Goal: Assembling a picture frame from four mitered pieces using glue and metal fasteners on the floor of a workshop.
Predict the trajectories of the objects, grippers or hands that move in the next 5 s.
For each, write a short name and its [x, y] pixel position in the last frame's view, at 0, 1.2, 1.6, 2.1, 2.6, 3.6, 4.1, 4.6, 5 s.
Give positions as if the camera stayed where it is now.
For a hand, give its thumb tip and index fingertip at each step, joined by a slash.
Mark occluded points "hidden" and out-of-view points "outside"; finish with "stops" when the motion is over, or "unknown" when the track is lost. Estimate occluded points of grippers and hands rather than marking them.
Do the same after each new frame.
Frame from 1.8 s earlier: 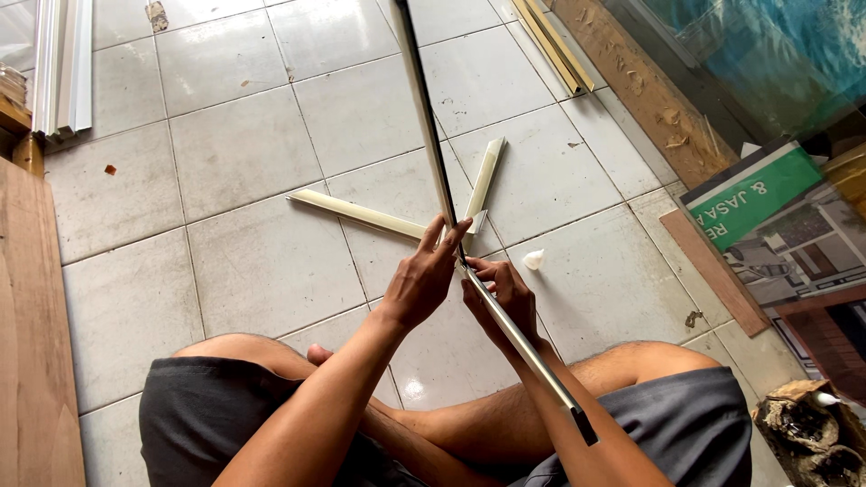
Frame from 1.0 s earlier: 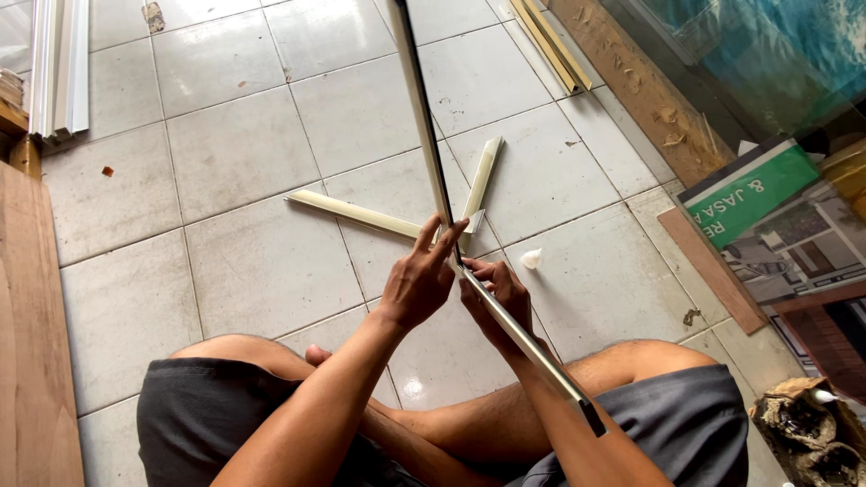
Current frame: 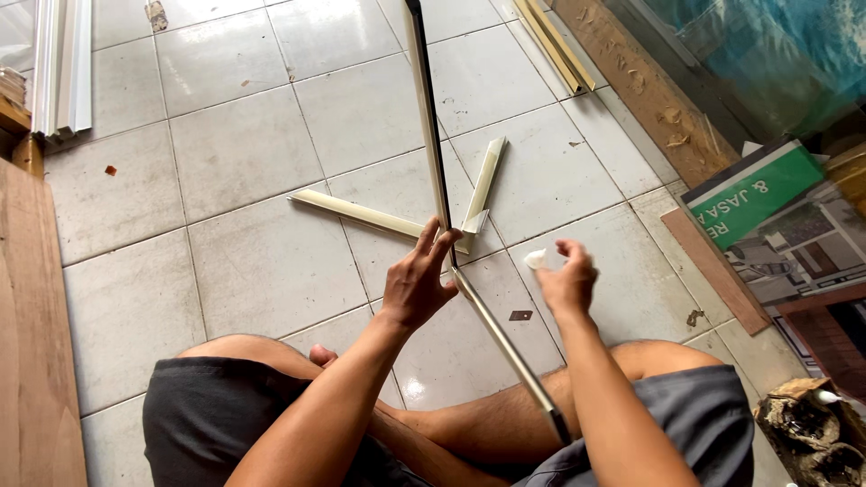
small white glue bottle: [534, 260] [492, 287] [489, 287] [489, 287] [490, 289] [522, 260] [526, 275] stops
left hand: [450, 283]/[459, 236] [450, 282]/[459, 245] [449, 288]/[468, 250] stops
right hand: [551, 267]/[560, 245] [476, 286]/[487, 298] [471, 284]/[482, 298] [470, 285]/[482, 297] [468, 286]/[483, 300] [515, 261]/[514, 265] [524, 287]/[517, 270] [548, 256]/[556, 246] [567, 241]/[564, 249]

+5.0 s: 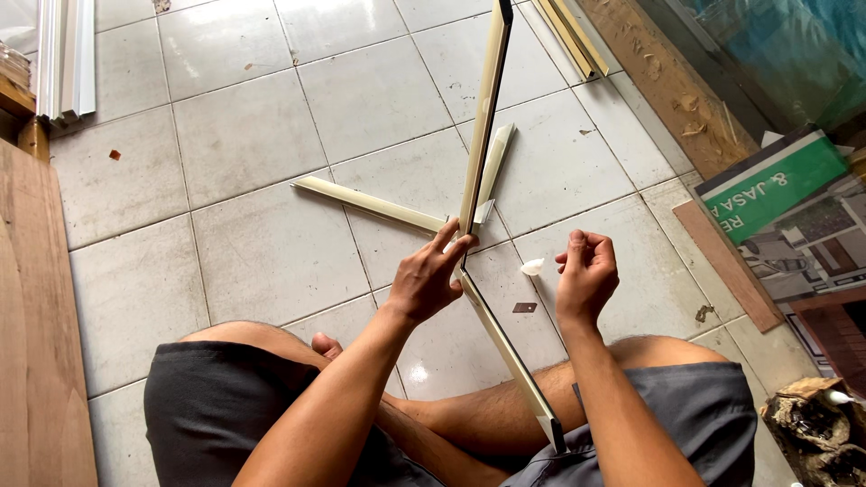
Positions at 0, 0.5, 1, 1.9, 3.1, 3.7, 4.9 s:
L-shaped cream and black frame half: [461, 266] [461, 264] [464, 264] [467, 263] [477, 254] [478, 268] [483, 274]
left hand: [453, 286]/[476, 242] [456, 284]/[472, 244] [458, 280]/[475, 241] [465, 284]/[472, 241] [488, 266]/[463, 208] [492, 286]/[463, 220] [496, 295]/[473, 221]
right hand: [577, 233]/[574, 241] [508, 252]/[503, 283] [493, 276]/[477, 264] [492, 265]/[493, 254] [530, 249]/[529, 254] [503, 276]/[510, 283] [503, 285]/[510, 292]

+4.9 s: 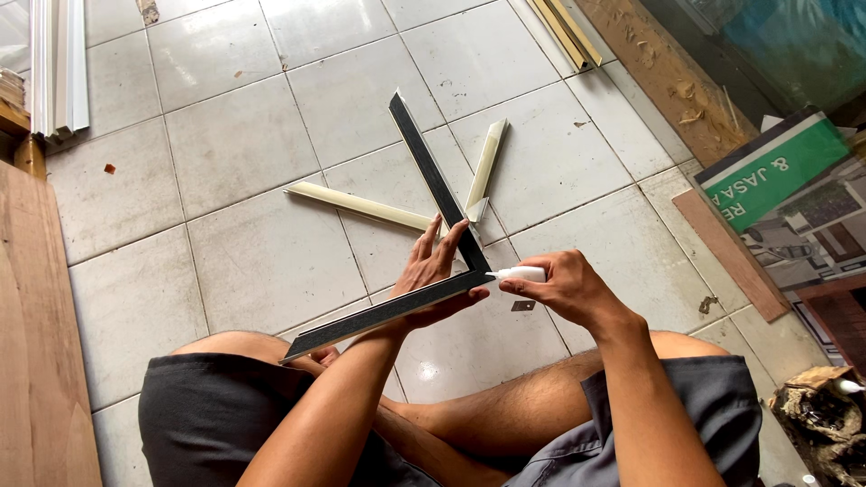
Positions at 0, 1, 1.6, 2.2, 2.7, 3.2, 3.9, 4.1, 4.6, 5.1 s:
L-shaped cream and black frame half: [478, 275] [477, 272] [480, 262] [489, 214] [377, 109] [475, 129] [496, 138] stops
L-shaped cream frame half: [374, 208] [374, 208] [374, 208] [374, 208] [374, 208] [363, 212] [333, 185] [339, 182] [348, 205] [348, 200]
small white glue bottle: [522, 275] [528, 275] [554, 249] [562, 261] stops
left hand: [491, 296]/[465, 221] [489, 297]/[465, 221] [490, 288]/[463, 217] [496, 244]/[489, 166] [313, 140]/[428, 141] [441, 247]/[427, 217] [412, 279]/[414, 257] [432, 288]/[444, 276] [461, 307]/[457, 295] [452, 288]/[439, 287]
right hand: [497, 286]/[505, 292] [503, 285]/[513, 292] [539, 255]/[543, 243] [568, 248]/[598, 209] [491, 236]/[514, 228] [491, 247]/[493, 266] [500, 242]/[498, 256] [494, 256]/[497, 249] [499, 277]/[503, 254] [503, 278]/[498, 264]

